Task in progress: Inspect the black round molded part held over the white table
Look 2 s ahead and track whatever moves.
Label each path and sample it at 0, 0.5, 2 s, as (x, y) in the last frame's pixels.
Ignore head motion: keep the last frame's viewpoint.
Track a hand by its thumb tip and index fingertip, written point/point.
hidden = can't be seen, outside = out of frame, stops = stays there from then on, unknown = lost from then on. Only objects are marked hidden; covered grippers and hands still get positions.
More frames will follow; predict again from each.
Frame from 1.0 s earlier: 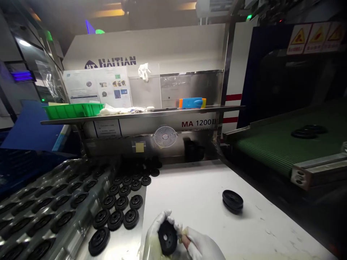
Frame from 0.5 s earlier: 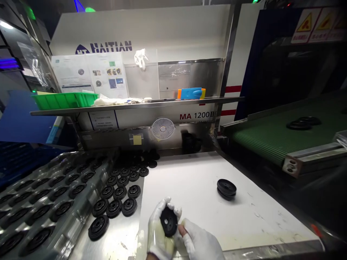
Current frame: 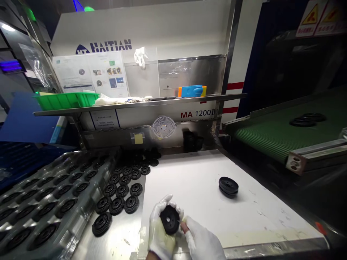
right hand: (186, 225)/(182, 230) (185, 226)/(181, 228) (184, 233)/(180, 239)

